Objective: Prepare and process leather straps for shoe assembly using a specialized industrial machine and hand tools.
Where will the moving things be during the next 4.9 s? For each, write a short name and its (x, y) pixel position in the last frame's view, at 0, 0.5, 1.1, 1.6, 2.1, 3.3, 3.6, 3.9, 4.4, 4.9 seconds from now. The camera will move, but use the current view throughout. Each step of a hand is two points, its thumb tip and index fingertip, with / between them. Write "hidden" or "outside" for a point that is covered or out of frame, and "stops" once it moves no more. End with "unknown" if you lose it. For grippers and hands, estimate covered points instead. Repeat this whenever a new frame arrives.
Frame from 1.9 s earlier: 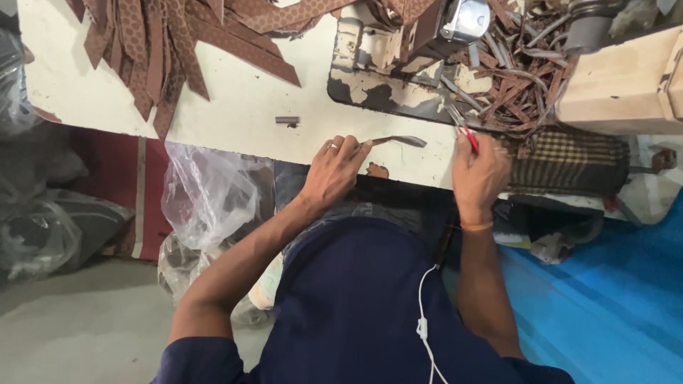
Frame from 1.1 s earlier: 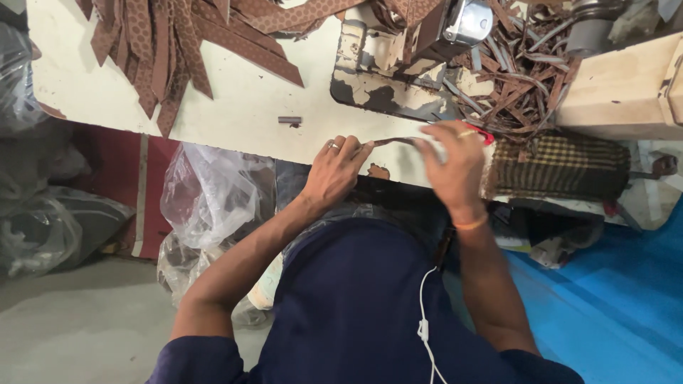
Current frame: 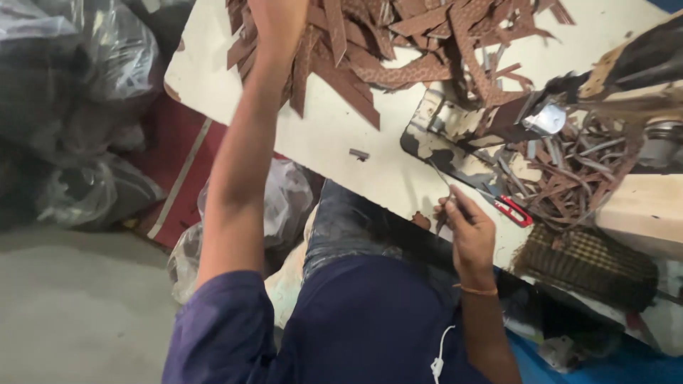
thin brown and grey piping strip: (447, 195) (450, 195) (444, 216) (464, 180) (462, 198) (467, 212) (466, 208) (472, 186) (477, 146) (473, 146)
wide patterned brown leather strap: hidden (328, 42) (479, 232) (485, 245) (467, 236) (463, 253) (461, 249) (470, 221) (513, 142) (513, 139)
left hand: outside outside (443, 165)/(449, 160) (451, 197)/(455, 191) (449, 206)/(458, 202) (450, 233)/(447, 222) (451, 225)/(447, 214) (464, 201)/(461, 182) (504, 120)/(498, 108) (495, 111)/(491, 89)
right hand: (451, 205)/(451, 188) (449, 207)/(445, 199) (451, 207)/(447, 197) (451, 214)/(451, 197) (463, 215)/(468, 208) (475, 203)/(494, 201) (477, 199)/(494, 197) (459, 217)/(480, 198) (502, 140)/(526, 112) (496, 133)/(525, 108)

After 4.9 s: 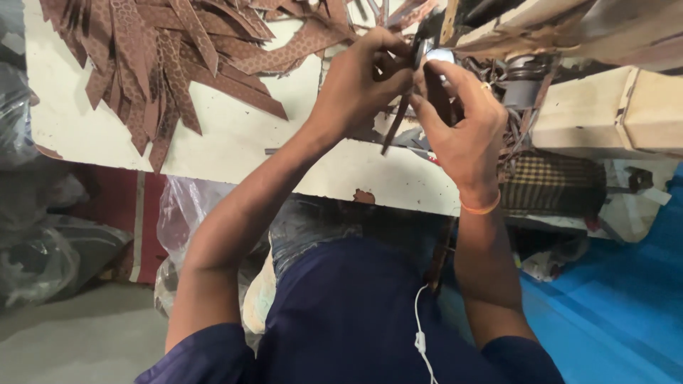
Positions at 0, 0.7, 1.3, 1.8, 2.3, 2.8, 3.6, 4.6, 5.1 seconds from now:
red thread snips: (432, 157) (432, 157) (436, 164) (412, 184) (378, 155) (378, 171) (389, 160) (365, 186) (365, 186)
thin brown and grey piping strip: (398, 117) (369, 154) (401, 91) (365, 75) (359, 122) (319, 131) hidden hidden hidden
wide patterned brown leather strap: (440, 96) (463, 78) (472, 80) (476, 98) (476, 98) (476, 98) (481, 88) (381, 15) (384, 14)
left hand: (410, 74)/(401, 50) (396, 75)/(404, 56) (414, 117)/(400, 65) (367, 77)/(363, 58) (343, 140)/(341, 130) (323, 154)/(319, 147) (402, 32)/(393, 24) (394, 91)/(400, 68) (410, 57)/(416, 82)
right hand: (414, 99)/(433, 65) (478, 136)/(493, 121) (439, 175)/(448, 160) (427, 185)/(416, 181) (397, 147)/(379, 161) (392, 164)/(375, 182) (397, 168)/(406, 157) (649, 164)/outside unknown

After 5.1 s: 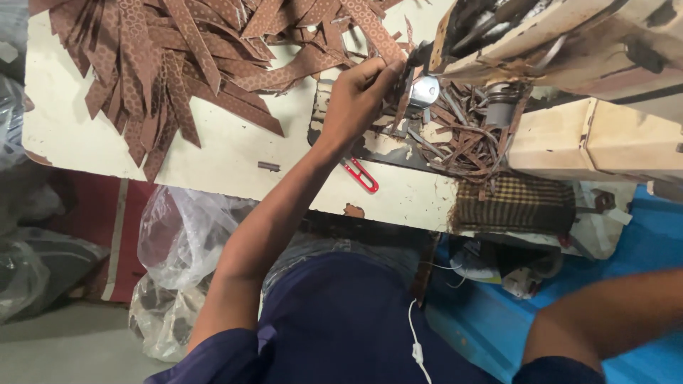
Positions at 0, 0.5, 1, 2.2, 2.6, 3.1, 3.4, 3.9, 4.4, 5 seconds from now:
red thread snips: (360, 174) (360, 174) (360, 174) (412, 176) (362, 196) (362, 197) (374, 193) (410, 183) (422, 184) (422, 184)
wide patterned brown leather strap: (374, 30) (369, 34) (326, 57) hidden hidden hidden hidden hidden hidden hidden
thin brown and grey piping strip: hidden hidden hidden (337, 181) (349, 182) (343, 184) (352, 183) (350, 185) (345, 182) (334, 196)
left hand: (396, 66)/(401, 89) (382, 60)/(380, 79) (339, 133)/(350, 141) (332, 186)/(325, 185) (335, 189)/(329, 189) (333, 189)/(326, 191) (332, 190)/(328, 190) (331, 191)/(328, 191) (331, 190)/(327, 188) (317, 175)/(317, 170)

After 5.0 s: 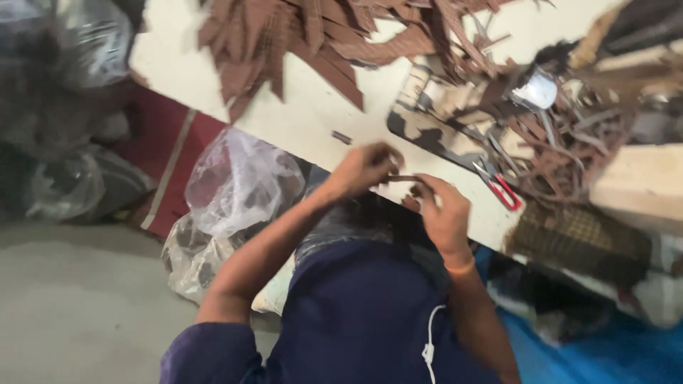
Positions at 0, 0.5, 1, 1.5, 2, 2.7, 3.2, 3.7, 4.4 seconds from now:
thin brown and grey piping strip: (403, 178) (439, 186) (445, 157) (451, 192) (455, 185) (454, 170) (501, 93) (462, 107) (480, 117)
wide patterned brown leather strap: hidden (458, 144) (474, 222) (464, 226) (460, 228) (456, 222) (511, 135) (513, 108) (522, 97)
left hand: (389, 153)/(389, 147) (383, 115)/(391, 104) (440, 173)/(442, 172) (442, 195)/(448, 190) (442, 204)/(444, 195) (442, 193)/(436, 183) (495, 103)/(482, 78) (489, 81)/(477, 63) (477, 89)/(478, 48)
right hand: (420, 187)/(420, 175) (444, 187)/(439, 181) (439, 191)/(437, 175) (461, 186)/(464, 180) (457, 186)/(459, 181) (448, 199)/(461, 177) (496, 126)/(517, 92) (491, 97)/(514, 67) (511, 100)/(539, 73)

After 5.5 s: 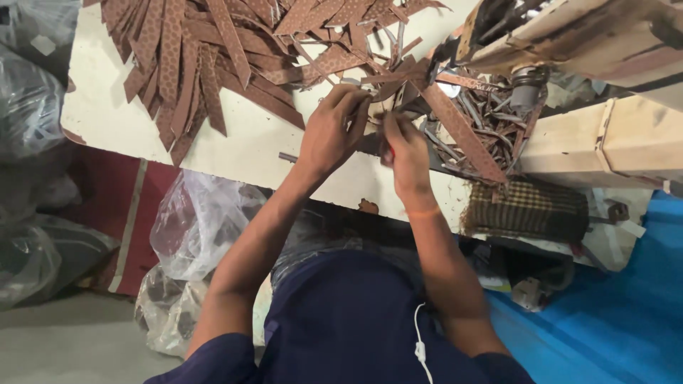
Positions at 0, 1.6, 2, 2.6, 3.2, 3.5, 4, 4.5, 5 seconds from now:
red thread snips: (386, 153) (411, 118) stops
wide patterned brown leather strap: (461, 130) (396, 24) (405, 23) hidden hidden hidden hidden hidden hidden
left hand: (367, 105)/(366, 95) (419, 101)/(418, 71) (416, 82)/(418, 70) (374, 98)/(375, 94) (388, 89)/(382, 91) (390, 95)/(382, 96) (405, 86)/(395, 91) (394, 87)/(389, 91) (397, 87)/(392, 86)
right hand: (391, 118)/(377, 123) (452, 116)/(457, 68) unknown

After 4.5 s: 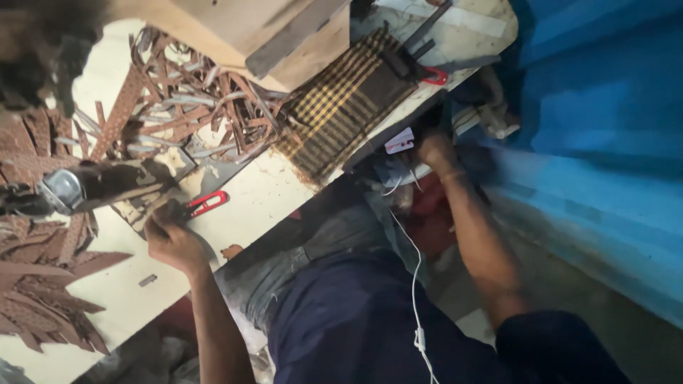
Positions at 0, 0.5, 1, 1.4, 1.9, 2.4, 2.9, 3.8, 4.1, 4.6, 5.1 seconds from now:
left hand: (154, 211)/(165, 205) (149, 214)/(156, 207) (143, 215)/(156, 207) (147, 216)/(157, 208) (287, 260)/(284, 258) (301, 267)/(293, 261) (298, 250)/(292, 240) (300, 279)/(293, 249) (299, 273)/(292, 251) (263, 262)/(263, 252) (210, 283)/(215, 273)
right hand: (415, 143)/(413, 132) (418, 143)/(414, 131) (412, 153)/(412, 126) (418, 141)/(414, 123) (428, 135)/(428, 119) (429, 134)/(419, 124) (428, 126)/(425, 111) (430, 134)/(426, 123) (430, 133)/(426, 121) (435, 136)/(430, 125) (433, 131)/(430, 117)

